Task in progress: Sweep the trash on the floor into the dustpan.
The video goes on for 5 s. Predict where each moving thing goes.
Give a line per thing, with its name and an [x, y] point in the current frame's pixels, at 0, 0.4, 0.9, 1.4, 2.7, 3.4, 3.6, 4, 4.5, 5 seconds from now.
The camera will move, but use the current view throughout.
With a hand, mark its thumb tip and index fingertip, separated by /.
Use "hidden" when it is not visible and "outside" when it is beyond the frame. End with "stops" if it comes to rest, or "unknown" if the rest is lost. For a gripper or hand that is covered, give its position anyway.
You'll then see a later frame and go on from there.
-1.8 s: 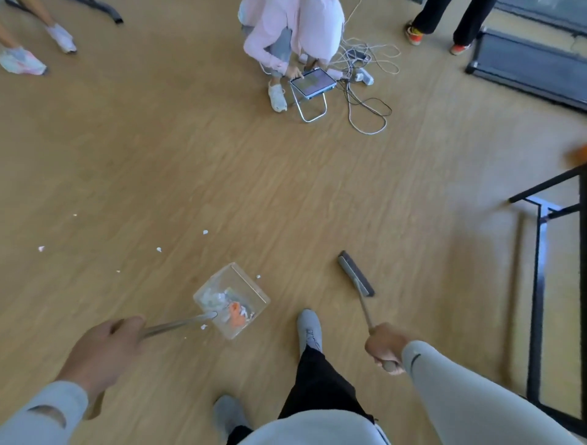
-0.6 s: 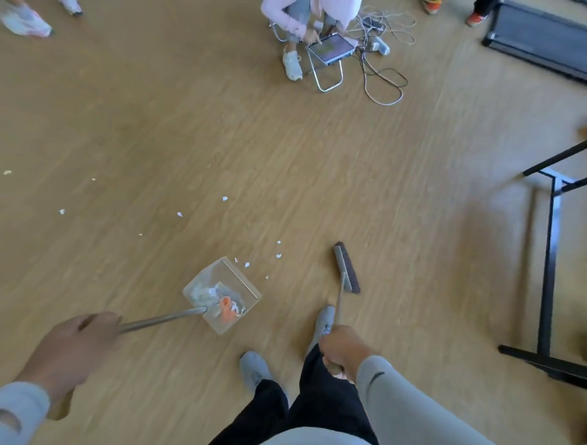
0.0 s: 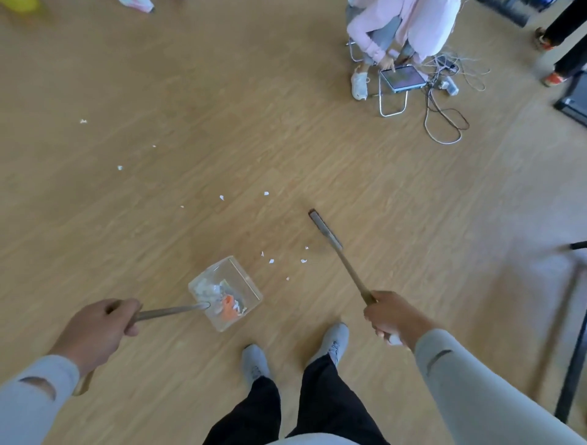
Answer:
long-handled broom: [345, 262] [308, 286] [277, 254] [287, 276] [294, 267] [297, 288] [260, 305] [266, 283] [239, 301] [325, 284]
clear long-handled dustpan: [225, 293] [211, 310] [200, 313] [185, 324] [212, 302] [201, 306] [199, 306] [196, 305] [194, 305] [201, 306]
cluster of white paper bits: [286, 260] [286, 260] [286, 260] [260, 277] [259, 278] [259, 278] [249, 283] hidden hidden hidden
left hand: [136, 301]/[135, 320] [130, 314]/[129, 336] [123, 321]/[119, 349] [103, 333]/[107, 358] [161, 302]/[156, 326] [181, 290]/[176, 313] stops
right hand: [377, 318]/[365, 311] [334, 351]/[328, 342] [328, 303]/[313, 283] [370, 296]/[341, 281] [348, 307]/[333, 291] [327, 338]/[325, 337] [294, 371]/[296, 371] [329, 330]/[313, 308] [298, 334]/[291, 324] [357, 322]/[355, 323]

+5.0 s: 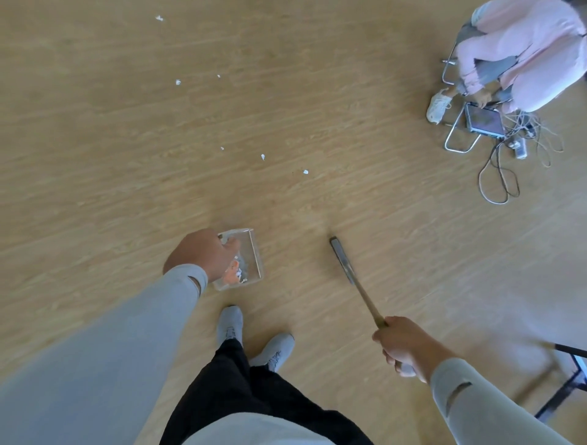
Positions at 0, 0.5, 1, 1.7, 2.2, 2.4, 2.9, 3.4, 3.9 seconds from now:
long-handled broom: [360, 290] [325, 311] [301, 282] [241, 209] [226, 208] [243, 201] [193, 216] [301, 175] [367, 127]
clear long-handled dustpan: [238, 259] [250, 262] [224, 256] [153, 207] [137, 199] [139, 200] [133, 206] [168, 180] [251, 130]
left hand: [229, 237]/[216, 255] [226, 233]/[212, 251] [212, 232]/[198, 254] [113, 172]/[102, 199] [116, 165]/[104, 188] [121, 168]/[108, 190] [115, 170]/[107, 194] [134, 151]/[123, 176] [217, 110]/[209, 126]
right hand: [380, 340]/[375, 339] [319, 376]/[314, 363] [339, 370]/[337, 344] [247, 268]/[249, 261] [276, 271]/[279, 242] [261, 255]/[262, 248] [251, 279]/[258, 254] [329, 234]/[323, 236] [387, 164]/[383, 165]

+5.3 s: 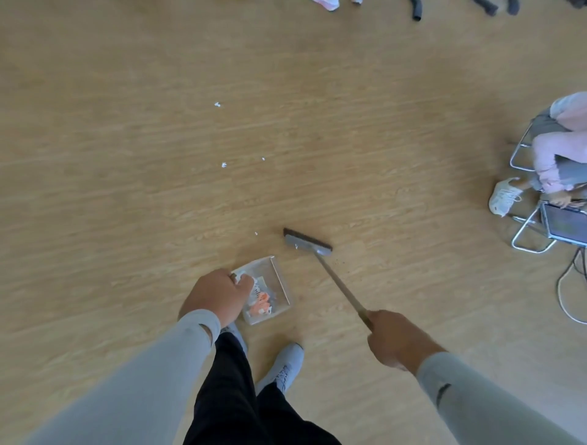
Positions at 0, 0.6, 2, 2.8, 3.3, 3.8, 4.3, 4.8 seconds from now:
long-handled broom: [333, 275] [356, 280] [341, 334] [324, 318] [313, 277] [258, 206] [254, 222] [274, 208]
clear long-handled dustpan: [261, 290] [265, 291] [280, 289] [262, 289] [215, 281] [144, 226] [137, 217] [166, 215]
left hand: [241, 278]/[234, 295] [243, 278]/[235, 294] [245, 273]/[235, 291] [247, 272]/[237, 290] [174, 259]/[155, 279] [97, 223]/[78, 240] [93, 206]/[81, 225] [148, 203]/[140, 218]
right hand: [375, 330]/[364, 315] [385, 340]/[378, 328] [360, 419]/[348, 389] [363, 395]/[351, 367] [368, 358]/[361, 329] [304, 257]/[294, 243] [327, 269]/[303, 246] [304, 257]/[295, 257]

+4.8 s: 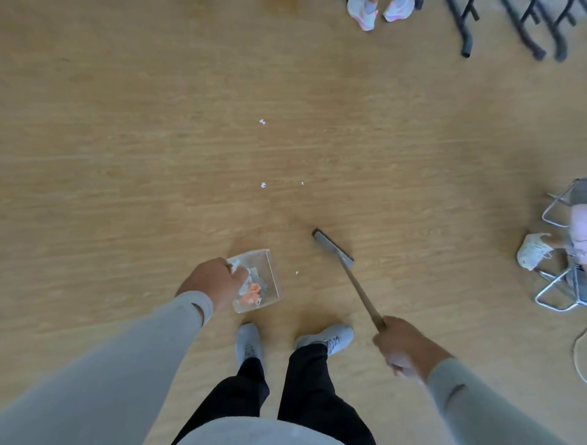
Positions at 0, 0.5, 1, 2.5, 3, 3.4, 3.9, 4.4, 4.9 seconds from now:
long-handled broom: [354, 282] [315, 294] [303, 298] [346, 139] [282, 141] [299, 120] [304, 116] [289, 131] [365, 65]
clear long-handled dustpan: [253, 281] [249, 278] [246, 284] [248, 145] [229, 138] [226, 137] [224, 139] [227, 139] [260, 113]
white paper scrap: [263, 185] [263, 185] [263, 185] [263, 185] [239, 124] hidden hidden hidden hidden
left hand: [238, 267]/[228, 281] [239, 261]/[229, 273] [235, 266]/[225, 277] [213, 129]/[210, 149] [199, 123]/[197, 140] [201, 124]/[200, 141] [201, 125]/[200, 142] [201, 128]/[200, 145] [190, 66]/[187, 89]
right hand: [387, 344]/[375, 339] [386, 376]/[373, 344] [354, 354]/[345, 340] [363, 167]/[356, 171] [332, 159]/[321, 160] [334, 142]/[325, 138] [351, 130]/[343, 124] [348, 135]/[341, 137] [400, 105]/[396, 111]

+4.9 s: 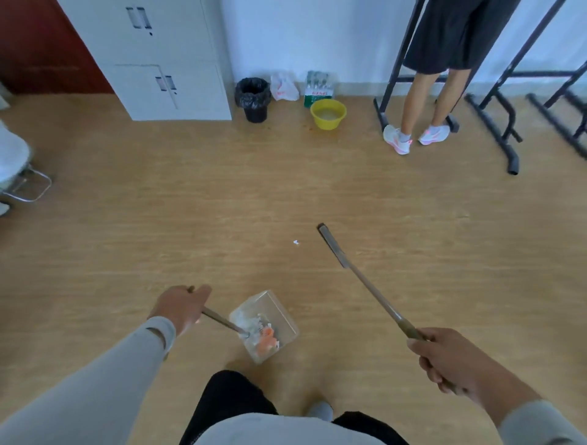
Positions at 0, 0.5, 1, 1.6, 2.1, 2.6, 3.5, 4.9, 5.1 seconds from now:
long-handled broom: [372, 289] [342, 238] [311, 214] [302, 191] [290, 200] [296, 189] [328, 211] [336, 257] [351, 257]
clear long-handled dustpan: [263, 327] [262, 256] [233, 216] [235, 205] [239, 200] [239, 199] [245, 206] [305, 233] [303, 232]
left hand: [202, 287]/[194, 312] [212, 230]/[206, 249] [209, 207]/[201, 221] [227, 196]/[220, 212] [224, 195]/[221, 204] [223, 193]/[220, 204] [225, 192]/[222, 201] [286, 218]/[279, 226] [284, 218]/[276, 227]
right hand: [412, 346]/[408, 350] [376, 294]/[370, 285] [333, 243]/[334, 242] [325, 209]/[321, 204] [313, 220]/[307, 224] [321, 206]/[314, 207] [349, 241]/[349, 246] [351, 302]/[344, 298] [375, 297]/[378, 287]

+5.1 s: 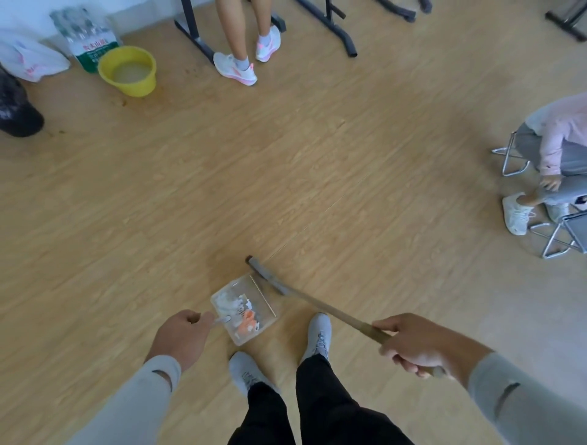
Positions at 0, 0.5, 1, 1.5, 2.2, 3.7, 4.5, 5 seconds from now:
long-handled broom: [323, 306] [311, 293] [310, 316] [319, 254] [323, 314] [389, 316] [341, 401] [309, 373]
clear long-handled dustpan: [243, 309] [243, 313] [235, 319] [215, 299] [214, 309] [289, 438] outside outside
left hand: [206, 313]/[205, 332] [205, 315]/[201, 333] [198, 321]/[192, 341] [175, 300]/[173, 321] [168, 306]/[167, 328] outside outside outside
right hand: [391, 354]/[373, 322] [350, 353]/[343, 346] [384, 367]/[365, 330] [345, 301]/[343, 299] [404, 377]/[388, 340] [445, 350]/[432, 337] [438, 412]/[405, 380] [364, 422]/[344, 395]

